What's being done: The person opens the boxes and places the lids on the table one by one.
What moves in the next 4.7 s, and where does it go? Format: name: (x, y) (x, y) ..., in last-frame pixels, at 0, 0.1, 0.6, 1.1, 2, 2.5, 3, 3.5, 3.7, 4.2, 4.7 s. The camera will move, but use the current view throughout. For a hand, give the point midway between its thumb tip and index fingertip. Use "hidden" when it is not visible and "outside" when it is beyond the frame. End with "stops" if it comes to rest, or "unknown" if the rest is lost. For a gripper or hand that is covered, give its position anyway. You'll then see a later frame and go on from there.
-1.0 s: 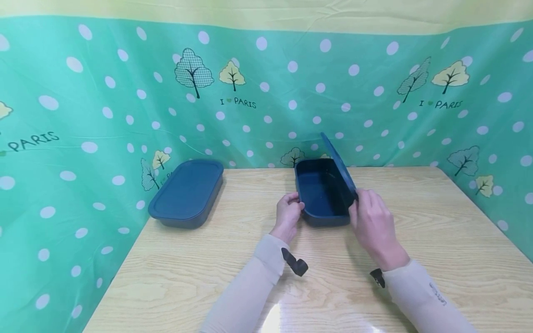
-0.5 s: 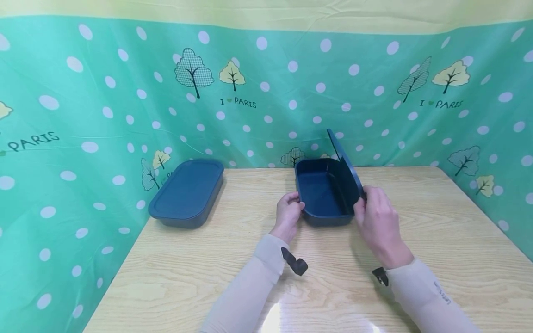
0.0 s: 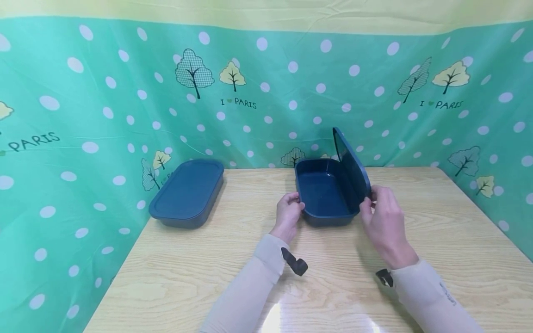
dark blue box lid: (351, 167) (353, 167) (358, 168) (365, 167) (372, 168) (377, 169) (378, 170) (380, 171) (381, 172) (384, 174) (385, 176)
right hand: (370, 196) (370, 195) (377, 194) (387, 194) (398, 195) (401, 196) (402, 197) (404, 199) (406, 200) (410, 202) (411, 204)

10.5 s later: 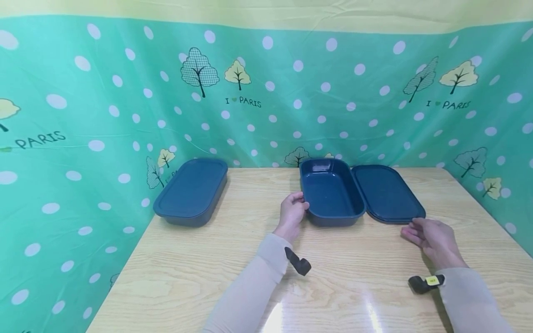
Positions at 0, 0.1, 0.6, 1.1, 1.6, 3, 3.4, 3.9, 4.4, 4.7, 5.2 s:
left hand: (305, 199) (305, 199) (305, 198) (300, 197) (293, 196) (270, 191) (261, 191) (249, 191) (239, 192) (231, 193) (218, 194)
right hand: (414, 221) (414, 221) (413, 218) (408, 213) (402, 205) (362, 181) (346, 179) (328, 179) (315, 179) (308, 179) (297, 180)

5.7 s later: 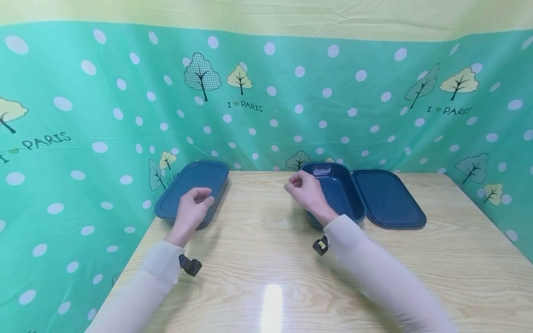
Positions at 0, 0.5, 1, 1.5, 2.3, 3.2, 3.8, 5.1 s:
left hand: (206, 195) (194, 194) (178, 192) (162, 191) (156, 190) (154, 196) stops
right hand: (285, 184) (273, 184) (259, 185) (244, 188) (227, 195) (210, 204) (207, 206) (212, 207)

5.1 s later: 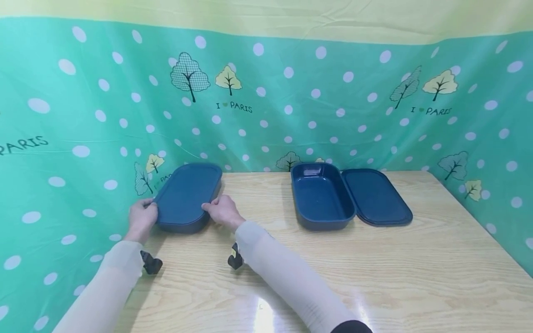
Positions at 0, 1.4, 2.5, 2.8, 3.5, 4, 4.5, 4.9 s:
dark blue box with lid: (188, 197) (198, 196) (205, 195) (207, 196) (213, 195) (217, 195) (220, 195) (222, 195)
left hand: (145, 202) (158, 202) (167, 202) (170, 203) (177, 202) (180, 202) (184, 202) (186, 202)
right hand: (203, 210) (215, 208) (223, 205) (225, 205) (232, 204) (236, 204) (240, 204) (242, 204)

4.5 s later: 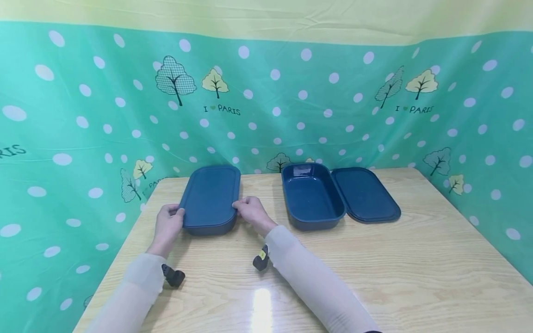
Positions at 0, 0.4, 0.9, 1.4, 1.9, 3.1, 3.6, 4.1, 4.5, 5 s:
dark blue box with lid: (210, 199) (212, 199) (214, 199) (217, 198) (220, 199) (228, 199) (231, 199) (235, 198) stops
left hand: (173, 208) (175, 207) (178, 207) (181, 207) (185, 207) (193, 208) (197, 208) (201, 207) stops
right hand: (231, 207) (233, 207) (235, 207) (237, 207) (243, 207) (251, 206) (254, 206) (258, 205) (261, 205) (263, 204)

